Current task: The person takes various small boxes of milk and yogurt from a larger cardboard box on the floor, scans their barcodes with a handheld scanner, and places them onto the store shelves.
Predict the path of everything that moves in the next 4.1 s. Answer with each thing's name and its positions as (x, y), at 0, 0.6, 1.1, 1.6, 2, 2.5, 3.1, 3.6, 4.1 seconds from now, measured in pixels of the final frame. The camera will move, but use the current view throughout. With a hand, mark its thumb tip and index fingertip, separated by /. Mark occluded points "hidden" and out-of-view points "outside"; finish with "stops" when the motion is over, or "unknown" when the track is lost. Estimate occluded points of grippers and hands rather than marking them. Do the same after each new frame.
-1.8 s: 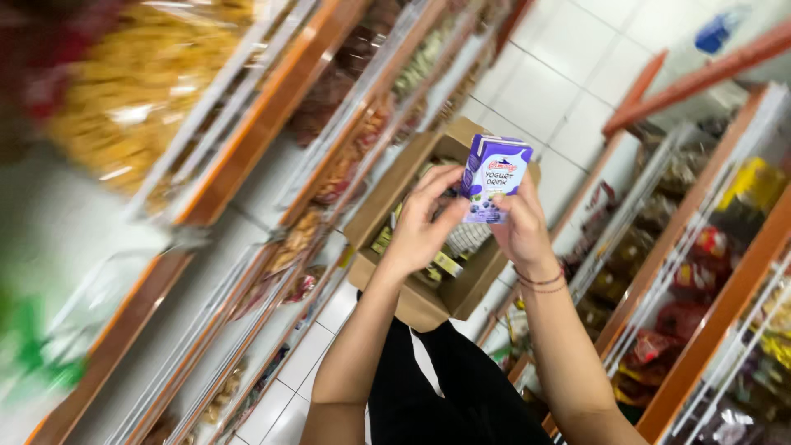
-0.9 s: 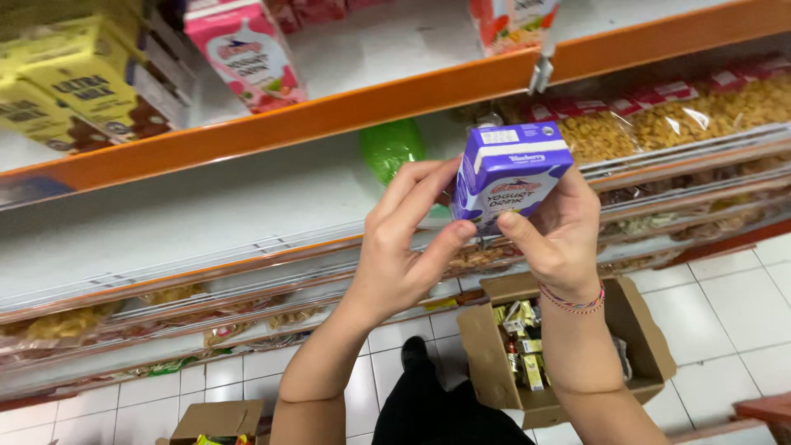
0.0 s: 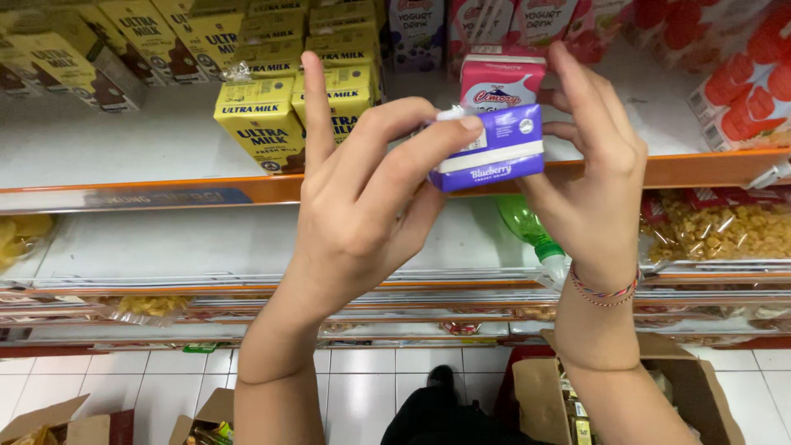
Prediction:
purple blueberry yogurt drink carton: (488, 148) (441, 123) (438, 118) (441, 111) (434, 115) (430, 117) hidden hidden hidden
pink strawberry yogurt drink carton: (501, 84) (524, 101) (513, 111) (506, 112) (507, 115) (504, 116) hidden hidden hidden
left hand: (427, 161)/(463, 124) (422, 159)/(401, 107) (413, 146)/(405, 102) (410, 124)/(390, 96) (411, 126)/(391, 101) (420, 126)/(414, 102) outside (668, 402)/(670, 394) (599, 363)/(592, 358)
right hand: (516, 147)/(558, 54) (519, 135)/(549, 56) (520, 134)/(540, 66) (520, 130)/(541, 68) (522, 131)/(547, 63) (522, 137)/(543, 78) outside outside (697, 440)/(704, 433)

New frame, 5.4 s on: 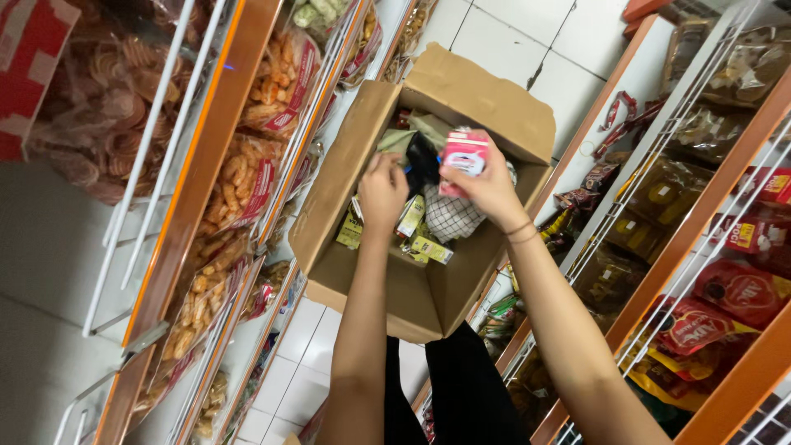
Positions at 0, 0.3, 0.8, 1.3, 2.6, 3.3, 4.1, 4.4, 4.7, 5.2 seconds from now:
pink strawberry yogurt drink carton: (463, 162) (488, 175) (534, 150) (531, 155) outside hidden hidden hidden hidden hidden
black handheld barcode scanner: (420, 161) (424, 160) (465, 268) (453, 283) hidden hidden hidden hidden hidden hidden
left hand: (403, 168)/(399, 147) (421, 194)/(401, 154) (481, 322)/(460, 275) (477, 333)/(449, 272) unknown
right hand: (446, 172)/(457, 142) (495, 175)/(476, 154) (568, 151)/(510, 126) (561, 157)/(545, 97) unknown

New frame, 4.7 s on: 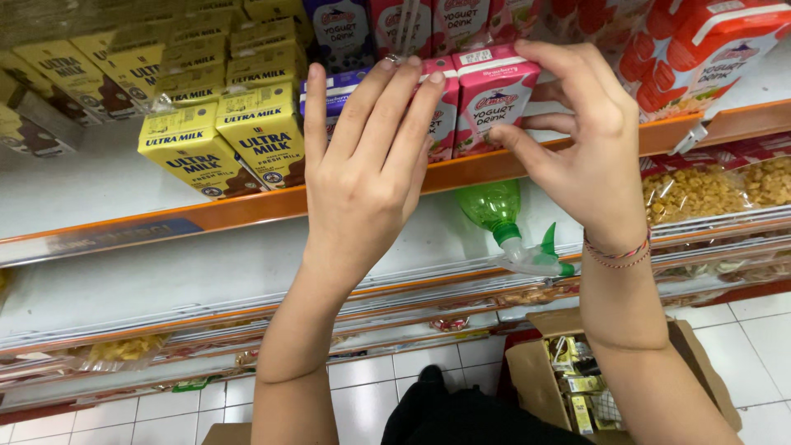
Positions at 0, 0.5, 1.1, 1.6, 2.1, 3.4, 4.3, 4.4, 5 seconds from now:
black handheld barcode scanner: hidden hidden hidden (657, 351) (613, 342) (574, 368) stops
yellow Ultra Milk carton: hidden hidden hidden hidden (649, 354) (649, 356) (698, 399) (704, 408) (743, 427)
pale green cloth: (755, 356) (755, 356) (755, 356) (755, 356) (755, 356) (755, 356) (695, 373) (692, 374) outside
white checkered cloth: (604, 405) (604, 405) (604, 405) (604, 405) (612, 408) (600, 425) (687, 402) stops
left hand: (416, 139)/(425, 82) (562, 221)/(594, 184) (782, 384)/outside (650, 382)/(660, 367) (641, 372)/(641, 367) (647, 365)/(637, 343) (613, 383)/(621, 371) (613, 383)/(615, 375) (756, 441)/(751, 397)
right hand: (492, 125)/(517, 55) (595, 169)/(669, 124) outside (736, 416)/(755, 409) (684, 405)/(697, 396) (616, 434)/(611, 406) (703, 411)/(709, 401) (719, 424)/(708, 407) (764, 438)/(726, 408)

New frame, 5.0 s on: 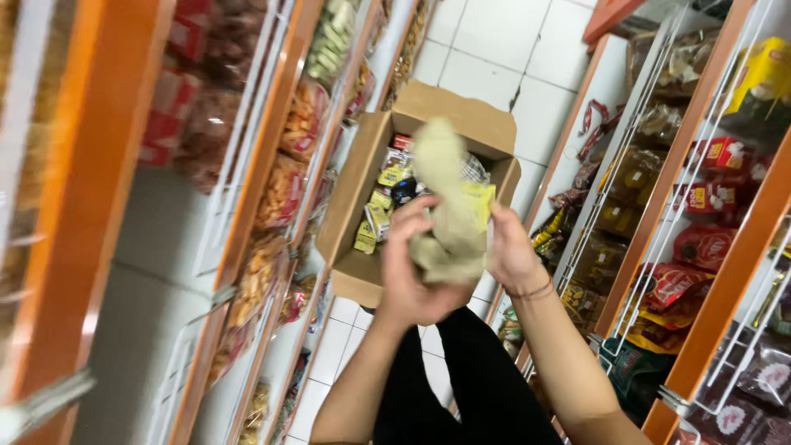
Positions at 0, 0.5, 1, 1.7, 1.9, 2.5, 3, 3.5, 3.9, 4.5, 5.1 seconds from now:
yellow Ultra Milk carton: (476, 208) hidden hidden outside outside outside outside (512, 425) (507, 269) (535, 240) (545, 241)
pale green cloth: (447, 204) hidden outside outside outside (272, 359) (322, 368) (399, 362) (393, 186) (390, 178) (390, 178)
white checkered cloth: (473, 169) (473, 169) (473, 169) (473, 169) (473, 169) (473, 169) (473, 169) (473, 169) (473, 169) (473, 169) (479, 202)
left hand: (464, 275)/(427, 228) outside/(516, 380) outside outside outside outside outside outside (397, 211)/(391, 189) (464, 218)/(463, 163) (454, 181)/(437, 157)
right hand: (494, 200)/(460, 191) (535, 330)/(457, 277) (504, 372)/(439, 299) outside/(417, 345) outside/(374, 390) outside/(357, 415) outside/(344, 411) outside/(479, 280) (542, 269)/(505, 227) (555, 246)/(535, 219) (547, 228)/(549, 202)

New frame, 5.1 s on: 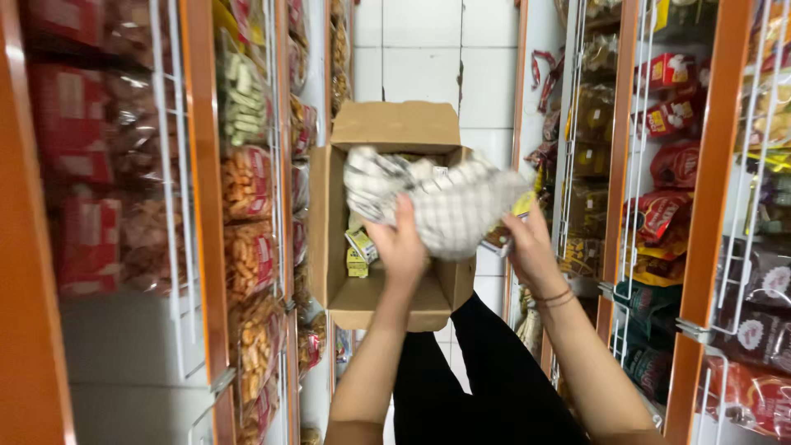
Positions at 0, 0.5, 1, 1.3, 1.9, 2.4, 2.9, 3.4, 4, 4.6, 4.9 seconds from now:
yellow Ultra Milk carton: (513, 222) (491, 238) (472, 343) (502, 387) (490, 318) (497, 263) (505, 224) (419, 292) outside outside hidden
white checkered cloth: (439, 204) (518, 311) (435, 313) (396, 288) (489, 388) (385, 199) (407, 196) stops
left hand: (403, 198)/(380, 179) (516, 377)/(484, 344) (476, 390)/(430, 322) (430, 354)/(370, 323) outside/(444, 398) (387, 205)/(377, 191) (440, 189)/(399, 172) (414, 358)/(375, 314) outside unknown
right hand: (510, 211)/(507, 182) (501, 280)/(469, 233) (483, 317)/(448, 285) (521, 388)/(467, 320) (560, 386)/(506, 350) (536, 266)/(478, 225) (516, 229)/(517, 190) (436, 318)/(447, 238) outside unknown

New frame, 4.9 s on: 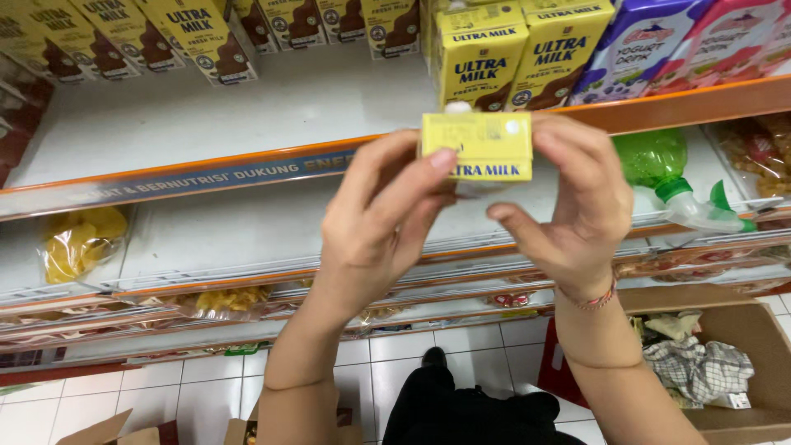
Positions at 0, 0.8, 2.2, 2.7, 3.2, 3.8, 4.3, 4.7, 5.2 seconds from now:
yellow Ultra Milk carton: (477, 151) (409, 77) hidden hidden hidden hidden hidden hidden hidden
open brown cardboard box: (692, 365) (692, 365) (692, 365) (692, 365) (701, 366) (703, 363) (687, 365) (687, 359) (672, 363)
left hand: (448, 192)/(441, 152) (403, 119)/(375, 65) (659, 282)/(674, 267) (763, 349)/(777, 306) (637, 346)/(626, 308) (671, 342)/(644, 314) (673, 399)/(642, 374) (670, 406)/(640, 379) (697, 427)/(668, 432)
right hand: (483, 202)/(535, 134) (437, 114)/(469, 52) (757, 242)/outside outside outside outside (786, 314)/(771, 295) (771, 311)/(757, 291) (717, 310)/(700, 297)

